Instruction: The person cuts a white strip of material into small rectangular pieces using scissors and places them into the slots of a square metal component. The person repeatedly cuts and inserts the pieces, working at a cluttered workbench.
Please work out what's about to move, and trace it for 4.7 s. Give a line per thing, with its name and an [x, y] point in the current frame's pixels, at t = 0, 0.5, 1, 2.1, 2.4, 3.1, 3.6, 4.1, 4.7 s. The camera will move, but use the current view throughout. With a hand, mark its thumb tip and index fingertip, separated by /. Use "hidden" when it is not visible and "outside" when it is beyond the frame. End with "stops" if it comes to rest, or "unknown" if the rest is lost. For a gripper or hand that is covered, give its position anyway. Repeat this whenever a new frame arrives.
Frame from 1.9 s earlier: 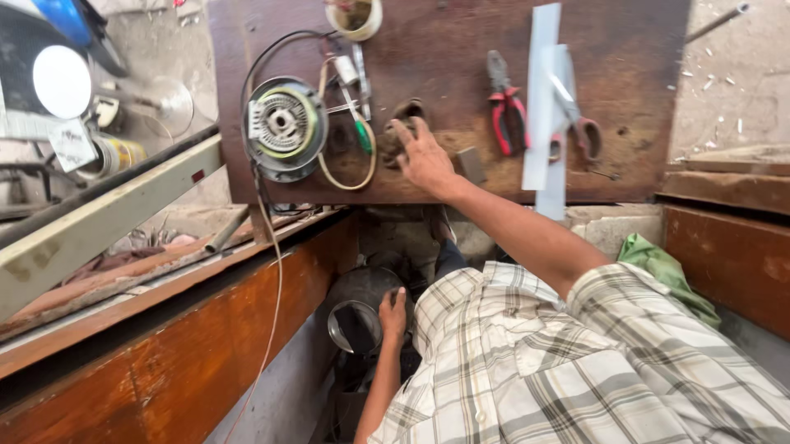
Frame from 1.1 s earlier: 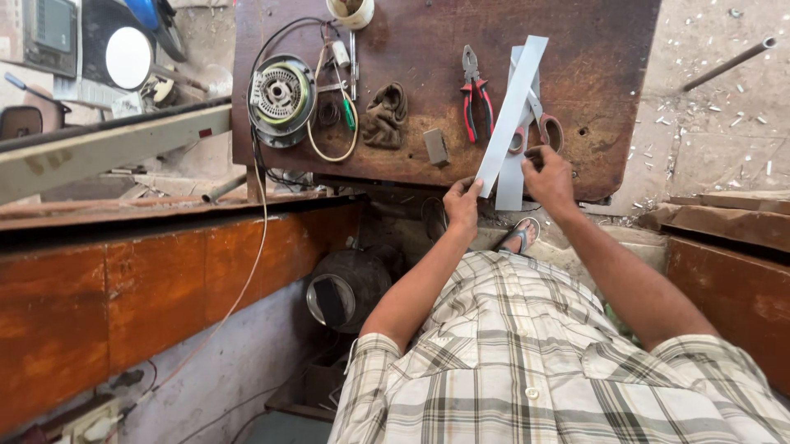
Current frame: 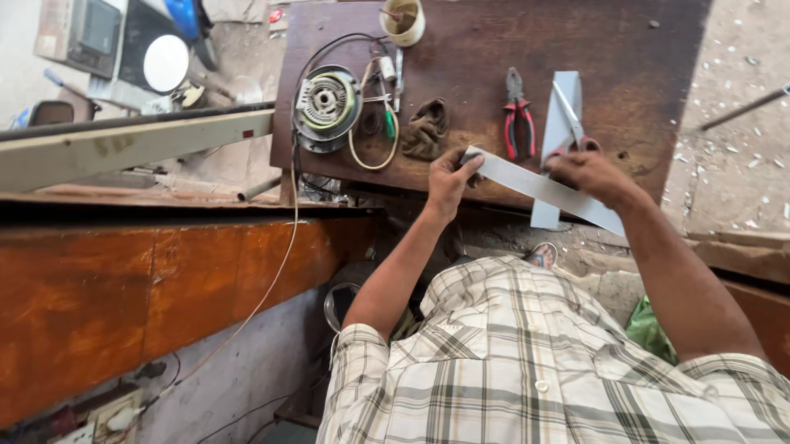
white plastic strip: [543, 189] [500, 187] [496, 213] [488, 168] [485, 160] [487, 163] [511, 113] [555, 153] [500, 161]
scissors with reddish handles: [576, 131] [562, 131] [580, 127] [606, 216] [599, 208] [598, 206] [602, 224] [565, 239] [496, 249]
left hand: [480, 157]/[480, 149] [436, 204]/[436, 193] [433, 235]/[432, 226] [579, 165]/[577, 130] [572, 166]/[573, 156] [565, 174]/[568, 160] [538, 191]/[540, 176] [491, 208]/[490, 200] [450, 213]/[448, 204]
right hand: [551, 169]/[549, 168] [550, 162]/[578, 135] [579, 147]/[595, 114] [551, 261]/[568, 201] [553, 255]/[565, 194] [552, 249]/[566, 186] [566, 228]/[582, 205] [549, 273]/[561, 247] [503, 272]/[496, 262]

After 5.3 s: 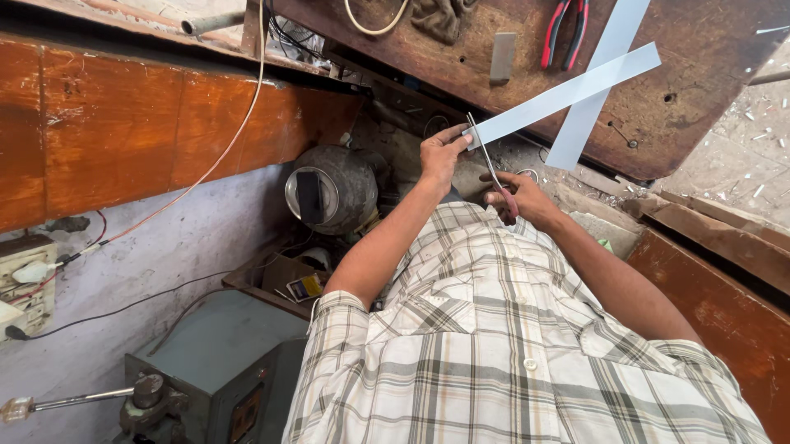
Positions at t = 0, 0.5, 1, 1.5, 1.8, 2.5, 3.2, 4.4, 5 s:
white plastic strip: [564, 95] [568, 95] [575, 100] [593, 101] stops
scissors with reddish handles: [496, 180] [500, 184] [577, 137] [654, 90] [654, 90] [654, 90] [654, 90] [654, 90] [644, 92]
square slotted metal stator core: [502, 58] [502, 58] [502, 58] [502, 58] [502, 58] [502, 58] [501, 77] [527, 67] [527, 67]
small white plastic piece: hidden hidden [473, 151] [519, 145] [543, 131] [555, 112] [556, 128] [563, 119] [563, 91]
left hand: [469, 136]/[469, 125] [472, 137]/[472, 126] [475, 149]/[476, 131] [515, 143]/[514, 129] [529, 136]/[536, 125] [528, 99]/[523, 77] [504, 56]/[514, 71] [548, 109]/[545, 94] [563, 88]/[570, 73]
right hand: [484, 200]/[482, 180] [486, 206]/[486, 181] [540, 166]/[563, 147] [522, 167]/[530, 150] [550, 143]/[553, 137] [563, 120]/[564, 122] [558, 138]/[568, 135] [573, 128]/[566, 127] [595, 134]/[637, 116]

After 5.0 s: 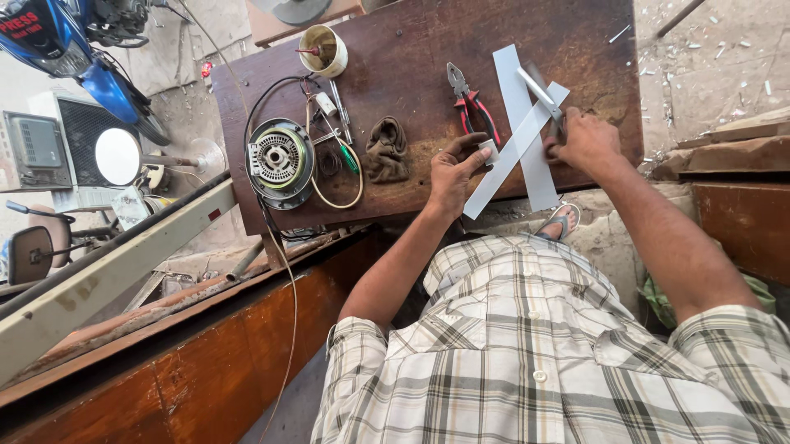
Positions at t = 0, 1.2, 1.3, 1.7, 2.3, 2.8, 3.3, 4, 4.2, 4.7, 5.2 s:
scissors with reddish handles: [554, 112] [518, 173] [517, 172] [557, 115] stops
small white plastic piece: [489, 152] [502, 148] [501, 148] [497, 188] [488, 179] [499, 170] [473, 163] [462, 165] stops
left hand: [486, 151]/[485, 137] [494, 145]/[494, 130] [494, 146]/[495, 131] [489, 189]/[487, 181] [480, 184]/[481, 176] [492, 172]/[494, 171] [449, 156]/[448, 146] [444, 161]/[445, 152] [445, 161]/[446, 153] [453, 163]/[437, 150] [470, 164]/[467, 159]
right hand: [550, 153]/[574, 121] [508, 223]/[516, 160] [508, 217]/[516, 158] [521, 177]/[518, 166] [501, 183]/[500, 182] [509, 172]/[510, 172] [482, 171]/[483, 164] [463, 169]/[465, 164] [465, 166]/[470, 164] [471, 162]/[475, 163] [510, 157]/[512, 157]

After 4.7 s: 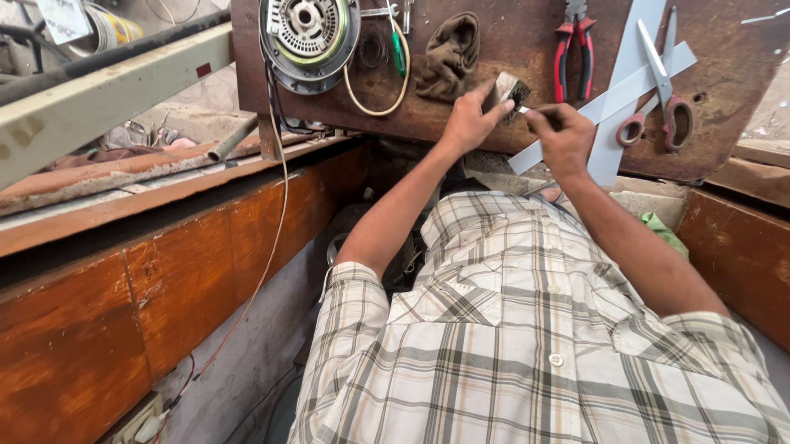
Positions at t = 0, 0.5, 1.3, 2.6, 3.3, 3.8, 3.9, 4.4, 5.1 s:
scissors with reddish handles: [664, 90] [664, 90] [564, 156] [654, 92] stops
square slotted metal stator core: [509, 95] [534, 109] [534, 109] [534, 109] [506, 98] stops
small white plastic piece: [522, 110] [534, 108] [557, 98] [550, 151] [517, 111] [515, 112] hidden hidden hidden
left hand: [512, 102]/[495, 78] [539, 113]/[535, 105] [552, 94]/[554, 75] [541, 154]/[542, 146] [493, 105]/[491, 86] [496, 108]/[488, 87] [497, 108]/[490, 88] [500, 108]/[490, 86] [523, 124]/[492, 90]
right hand: [534, 109]/[537, 111] [577, 117]/[576, 117] [536, 204]/[568, 134] [566, 155]/[560, 144] [519, 125]/[523, 118] [515, 120]/[520, 115] [513, 120]/[518, 115] [518, 124]/[519, 109] [528, 112]/[526, 112]

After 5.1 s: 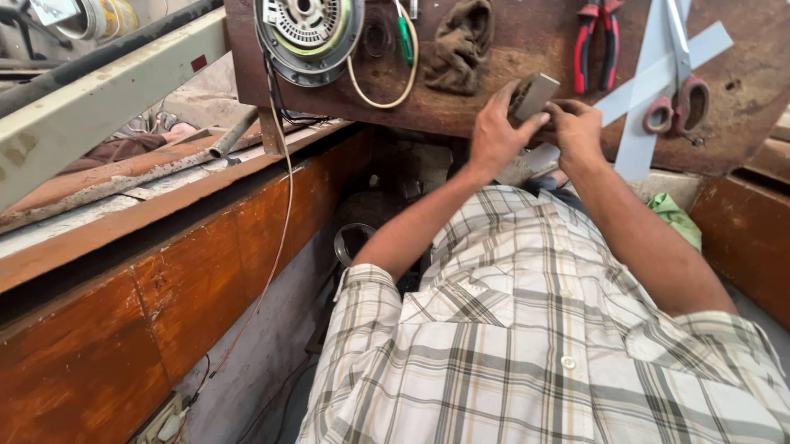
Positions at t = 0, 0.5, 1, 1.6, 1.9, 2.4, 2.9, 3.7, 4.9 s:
square slotted metal stator core: [533, 99] [538, 99] [522, 96] [537, 97] [559, 98] [605, 138] [630, 153] [566, 92] [553, 91]
small white plastic piece: hidden hidden hidden hidden hidden [565, 135] hidden hidden [539, 67]
left hand: [546, 120]/[512, 82] [556, 133]/[507, 85] [524, 99]/[523, 100] [521, 97]/[516, 99] [515, 91]/[509, 96] [509, 83]/[541, 93] [529, 87]/[556, 92] [530, 72]/[532, 68] [530, 84]/[528, 63]
right hand: [549, 104]/[548, 104] [574, 118]/[576, 112] [558, 117]/[553, 115] [545, 113]/[542, 114] [550, 114]/[543, 112] [568, 154]/[577, 140] [572, 148]/[584, 135] [552, 89]/[576, 60] [565, 74]/[583, 42]

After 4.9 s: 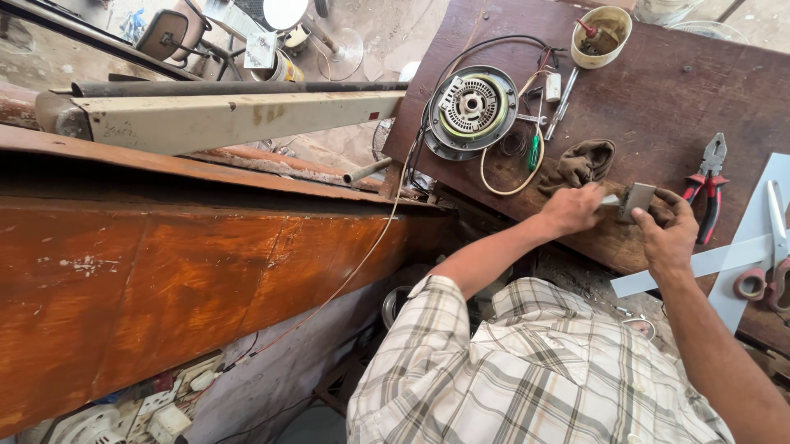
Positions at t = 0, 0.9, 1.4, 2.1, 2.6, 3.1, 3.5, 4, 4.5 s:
white plastic strip: [713, 261] [713, 261] [665, 233] [683, 247] [680, 246] [678, 245] [680, 248] [678, 249] [681, 256]
scissors with reddish handles: [779, 244] [779, 244] [779, 244] [779, 244] [755, 243] [610, 327] [603, 318] stops
square slotted metal stator core: [638, 202] [652, 191] stops
small white plastic piece: [610, 200] [639, 254] [657, 288] [585, 276] [583, 273] [576, 271] [576, 272] [574, 272] [574, 278]
left hand: [599, 211]/[601, 194] [601, 265]/[590, 264] [564, 259]/[567, 254] [579, 271]/[579, 265] [577, 270]/[577, 266] [570, 268]/[571, 265] [570, 270]/[570, 267] [569, 272]/[569, 268] [570, 278]/[569, 275]
right hand: [634, 210]/[654, 190] [751, 274]/[756, 264] [662, 291]/[662, 283] [646, 275]/[650, 268] [724, 277]/[770, 262] [603, 357]/[601, 319] [589, 340]/[585, 302] stops

